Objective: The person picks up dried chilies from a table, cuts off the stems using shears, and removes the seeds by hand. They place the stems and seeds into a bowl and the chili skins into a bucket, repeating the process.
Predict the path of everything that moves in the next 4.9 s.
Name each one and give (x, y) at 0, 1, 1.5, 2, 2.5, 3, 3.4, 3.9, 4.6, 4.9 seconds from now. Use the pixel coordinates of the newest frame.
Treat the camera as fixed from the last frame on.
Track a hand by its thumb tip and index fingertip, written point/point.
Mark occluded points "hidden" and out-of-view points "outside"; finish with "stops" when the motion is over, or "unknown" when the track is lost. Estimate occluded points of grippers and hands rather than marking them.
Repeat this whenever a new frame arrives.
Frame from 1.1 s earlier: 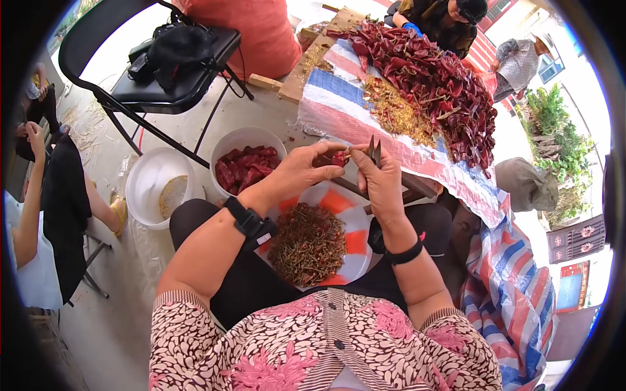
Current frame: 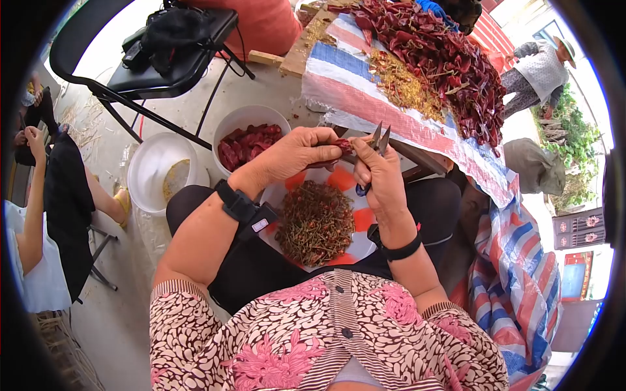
small blue-handled shears: (376, 149) (366, 166) (370, 159) (368, 163) (362, 169) (362, 159) (352, 178) (349, 188) (444, 120) (452, 94)
dark red dried chili: (340, 148) (339, 146) (344, 163) (343, 172) (342, 174) (337, 167) (335, 191) (316, 165) (294, 135) hidden
left hand: (341, 151)/(342, 155) (342, 158)/(346, 140) (344, 166)/(341, 171) (345, 178)/(342, 181) (342, 177)/(345, 178) (336, 168)/(336, 172) (334, 197)/(335, 202) (317, 170)/(321, 169) (291, 144)/(293, 134) (295, 148)/(295, 139)
right hand: (359, 141)/(358, 142) (349, 155)/(356, 151) (349, 152)/(355, 154) (356, 156)/(356, 158) (356, 157)/(354, 160) (339, 153)/(345, 156) (342, 171)/(341, 176) (339, 192)/(347, 185) (438, 122)/(441, 121) (446, 92)/(449, 87)

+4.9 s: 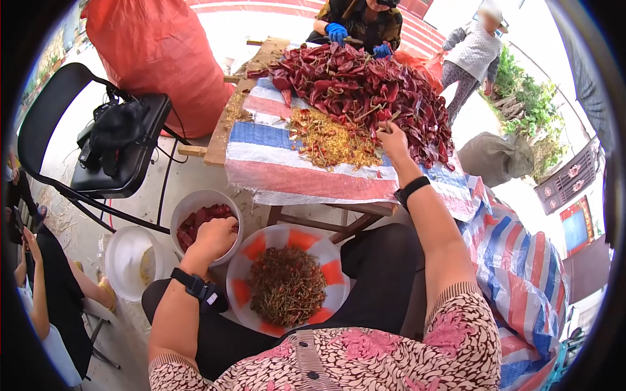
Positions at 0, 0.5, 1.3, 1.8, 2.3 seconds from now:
small blue-handled shears: (384, 129) (402, 153) (400, 167) (393, 173) (297, 240)
small bright red chili: hidden hidden (386, 163) (379, 168) (283, 226)
left hand: (234, 235)/(234, 225) (237, 246)/(237, 234) (234, 255)/(237, 241) (245, 251)/(249, 236) (278, 235)/(285, 217)
right hand: (377, 130)/(379, 123) (389, 145)/(392, 144) (394, 171)/(398, 157) (381, 171)/(378, 168) (286, 228)/(283, 230)

